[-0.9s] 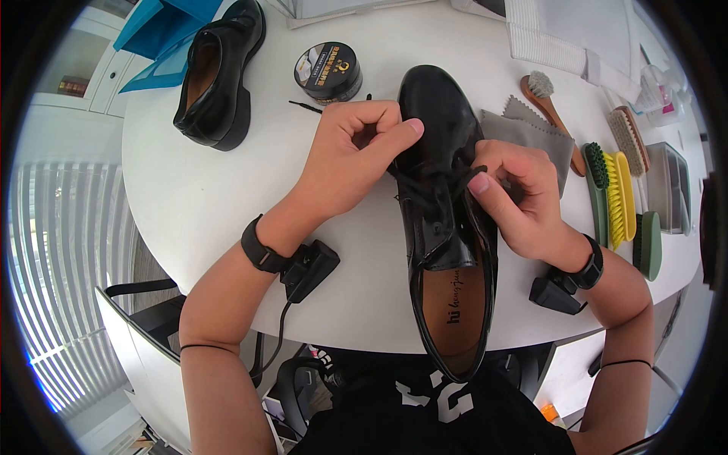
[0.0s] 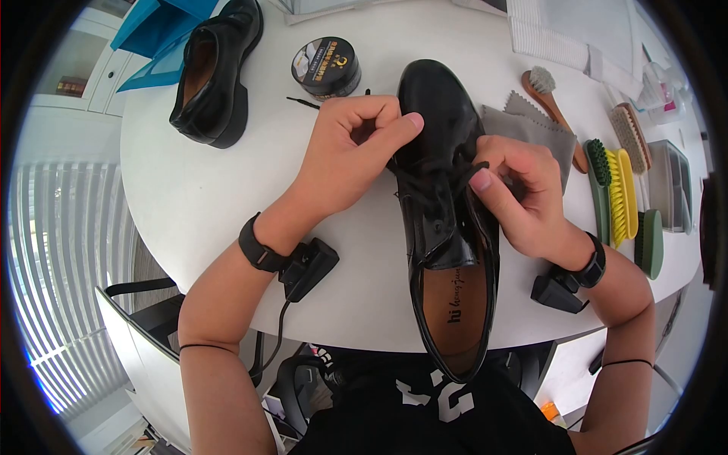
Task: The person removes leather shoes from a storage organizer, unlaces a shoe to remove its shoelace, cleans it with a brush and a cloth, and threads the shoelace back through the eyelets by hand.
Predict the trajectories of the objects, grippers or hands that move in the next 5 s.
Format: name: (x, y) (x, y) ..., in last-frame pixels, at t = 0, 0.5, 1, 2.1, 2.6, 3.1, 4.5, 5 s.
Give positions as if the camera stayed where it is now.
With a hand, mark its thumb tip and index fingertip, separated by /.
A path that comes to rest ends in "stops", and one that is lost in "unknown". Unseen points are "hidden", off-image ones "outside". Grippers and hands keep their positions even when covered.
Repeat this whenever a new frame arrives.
right hand: (465, 175)/(485, 187) (465, 175)/(485, 188) (466, 174)/(488, 190) (465, 173)/(488, 189) (466, 173)/(490, 191) (467, 173)/(489, 188) (477, 179)/(483, 185) (486, 175)/(486, 180)

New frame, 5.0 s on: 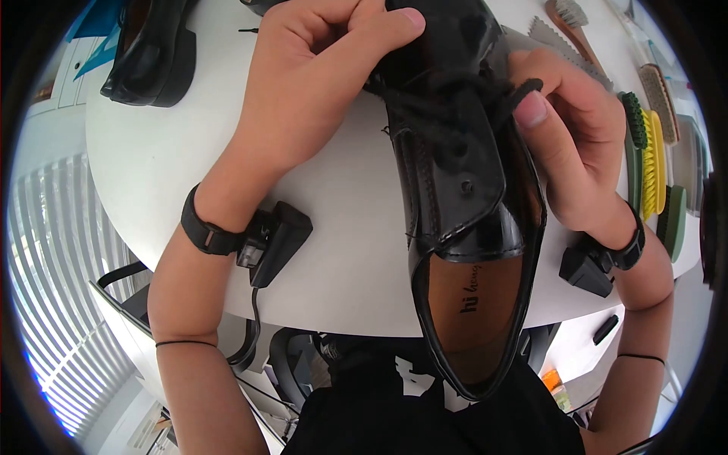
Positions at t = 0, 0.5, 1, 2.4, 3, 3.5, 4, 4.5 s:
right hand: (523, 109)/(518, 118) (521, 109)/(521, 121) (518, 107)/(521, 122) (523, 106)/(517, 118) (502, 99)/(526, 131) (511, 94)/(528, 112) (507, 113)/(516, 107) (506, 98)/(518, 95)

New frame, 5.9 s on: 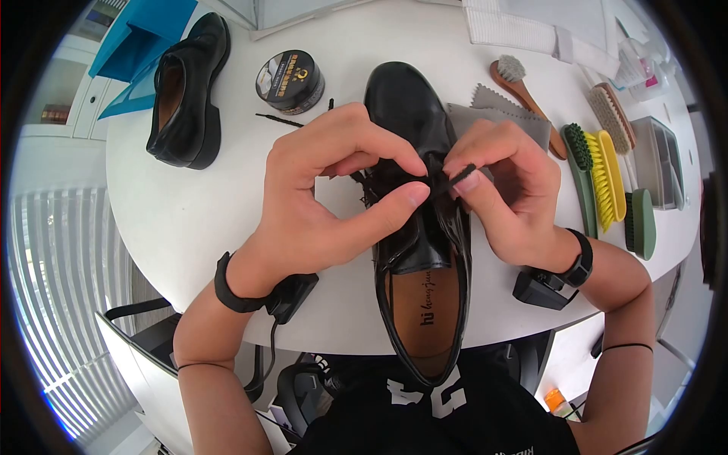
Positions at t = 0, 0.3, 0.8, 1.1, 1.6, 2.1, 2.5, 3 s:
black shoelace: (444, 185) (437, 178) (411, 177) (419, 171) (429, 165) (441, 183) (437, 181) (440, 194)
left hand: (401, 202)/(404, 173) (406, 209)/(396, 197) (381, 190)/(373, 186) (385, 190)/(375, 190) (401, 192)/(388, 189) (409, 199)/(401, 194) (410, 199)/(393, 198) (413, 202)/(393, 199)
right hand: (444, 174)/(452, 173) (435, 178)/(452, 177) (429, 187)/(435, 175) (436, 179)/(439, 168) (435, 192)/(441, 164) (435, 240)/(436, 169) (444, 231)/(442, 165) (441, 234)/(455, 199)

